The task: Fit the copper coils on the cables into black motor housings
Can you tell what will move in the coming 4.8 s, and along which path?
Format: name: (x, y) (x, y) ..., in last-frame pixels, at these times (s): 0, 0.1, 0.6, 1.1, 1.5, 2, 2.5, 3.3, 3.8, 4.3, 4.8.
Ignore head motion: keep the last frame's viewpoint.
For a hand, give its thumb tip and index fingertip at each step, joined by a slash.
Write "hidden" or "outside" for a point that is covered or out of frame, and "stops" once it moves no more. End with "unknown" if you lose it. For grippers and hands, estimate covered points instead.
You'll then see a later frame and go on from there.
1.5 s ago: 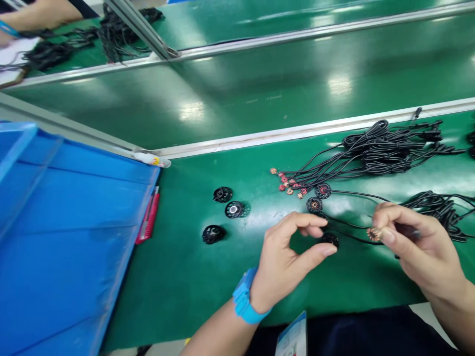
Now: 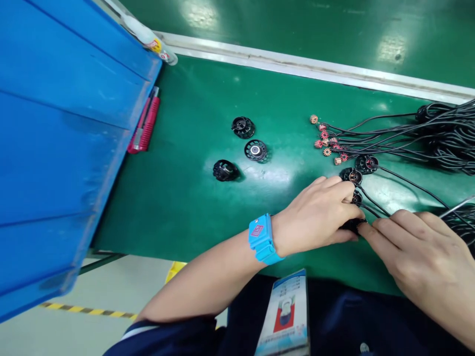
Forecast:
black motor housing: (353, 225) (355, 224) (355, 224) (355, 226) (351, 224) (372, 222) (346, 222) (379, 232) (338, 223) hidden hidden
black cable with copper coil: (361, 227) (361, 227) (361, 222) (361, 224) (361, 226) (384, 227) (374, 223) (382, 233) (416, 228) (389, 233) (398, 243)
left hand: (353, 234)/(358, 218) (355, 235)/(357, 219) (356, 231)/(359, 217) (355, 237)/(359, 219) (357, 241)/(360, 215) (380, 251)/(381, 213) (362, 241)/(366, 229) (380, 263)/(383, 229) (344, 244)/(348, 223) (405, 252)/(387, 236) (411, 249)/(384, 236)
right hand: (383, 235)/(367, 237) (380, 235)/(370, 241) (379, 233)/(374, 248) (377, 236)/(365, 233) (373, 228)/(366, 226) (394, 228)/(390, 226) (410, 223)/(400, 209) (375, 242)/(374, 224) (427, 245)/(415, 238) (394, 248)/(393, 242) (405, 245)/(418, 241)

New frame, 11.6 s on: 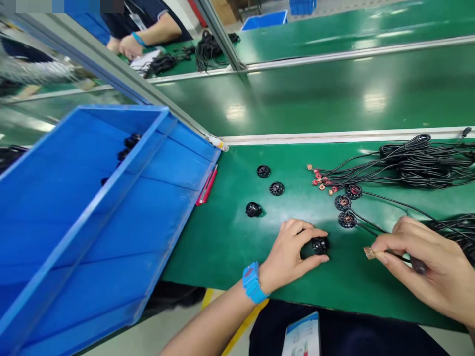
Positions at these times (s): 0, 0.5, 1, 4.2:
black cable with copper coil: (370, 253) (353, 250) (358, 245) (363, 251)
black motor housing: (320, 245) (345, 248) (359, 248) (357, 242)
left hand: (330, 261)/(327, 237) (345, 263)/(354, 237) (359, 258)/(367, 233) (356, 253)/(359, 257)
right hand: (379, 253)/(370, 253) (364, 254)/(356, 250) (370, 254)/(362, 249) (407, 288)/(423, 312)

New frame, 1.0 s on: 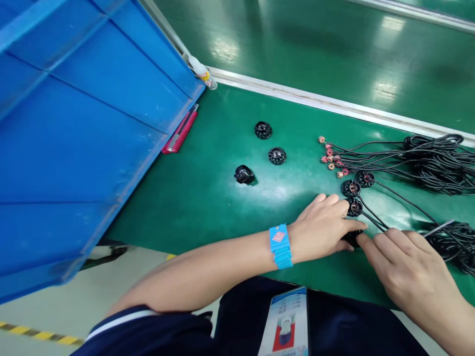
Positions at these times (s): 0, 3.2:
left hand: (351, 247)/(365, 225) (356, 244)/(357, 248)
right hand: (374, 248)/(361, 241) (397, 283)/(410, 307)

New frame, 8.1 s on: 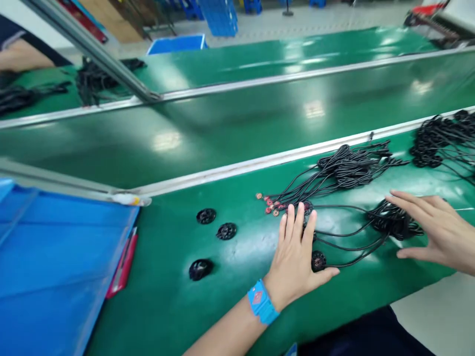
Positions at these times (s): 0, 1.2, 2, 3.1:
bunch of cables with fitted housings: (395, 220) hidden (424, 167) (424, 167)
bunch of black cables with coils: (349, 174) (342, 176) (338, 178) (373, 219)
left hand: (329, 267)/(315, 215) (311, 211)/(302, 198) (298, 190)/(297, 191) (327, 243)/(340, 216)

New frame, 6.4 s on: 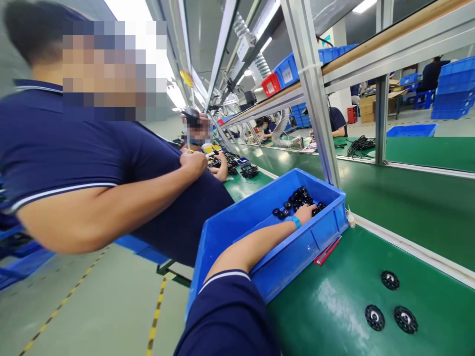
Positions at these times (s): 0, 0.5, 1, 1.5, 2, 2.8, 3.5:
handful of black motor housings: (318, 209) (346, 243) (411, 323) (404, 323) stops
left hand: (323, 207)/(320, 201) (356, 258)/(351, 248) outside/(431, 338) outside outside outside outside

